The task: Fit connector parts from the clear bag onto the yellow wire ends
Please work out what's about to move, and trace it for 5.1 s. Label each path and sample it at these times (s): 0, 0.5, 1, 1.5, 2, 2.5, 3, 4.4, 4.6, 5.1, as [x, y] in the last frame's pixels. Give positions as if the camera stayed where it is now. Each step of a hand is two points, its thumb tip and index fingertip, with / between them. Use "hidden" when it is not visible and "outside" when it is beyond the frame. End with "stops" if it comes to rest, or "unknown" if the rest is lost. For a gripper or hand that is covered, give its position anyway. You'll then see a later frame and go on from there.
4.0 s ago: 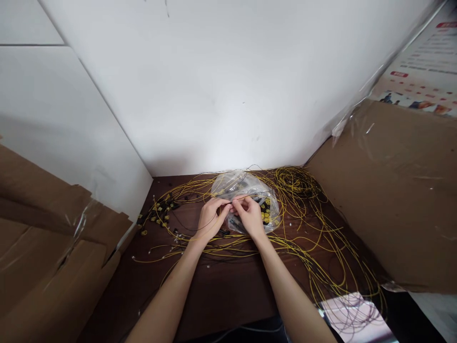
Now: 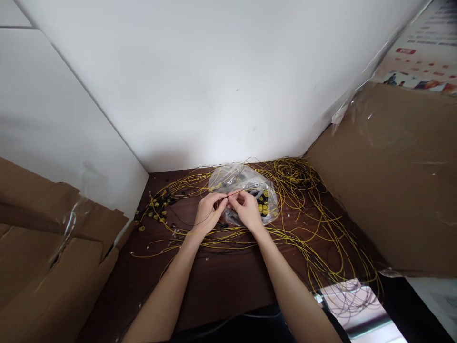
right hand: [229, 197]/[228, 196] [229, 195]/[228, 196] [229, 195]/[228, 196] [229, 196]/[228, 196] [237, 189]/[235, 191] [233, 191]/[231, 195] [233, 191]/[231, 195] [231, 192]/[230, 194] [233, 191]/[232, 195] [230, 193]/[230, 194]

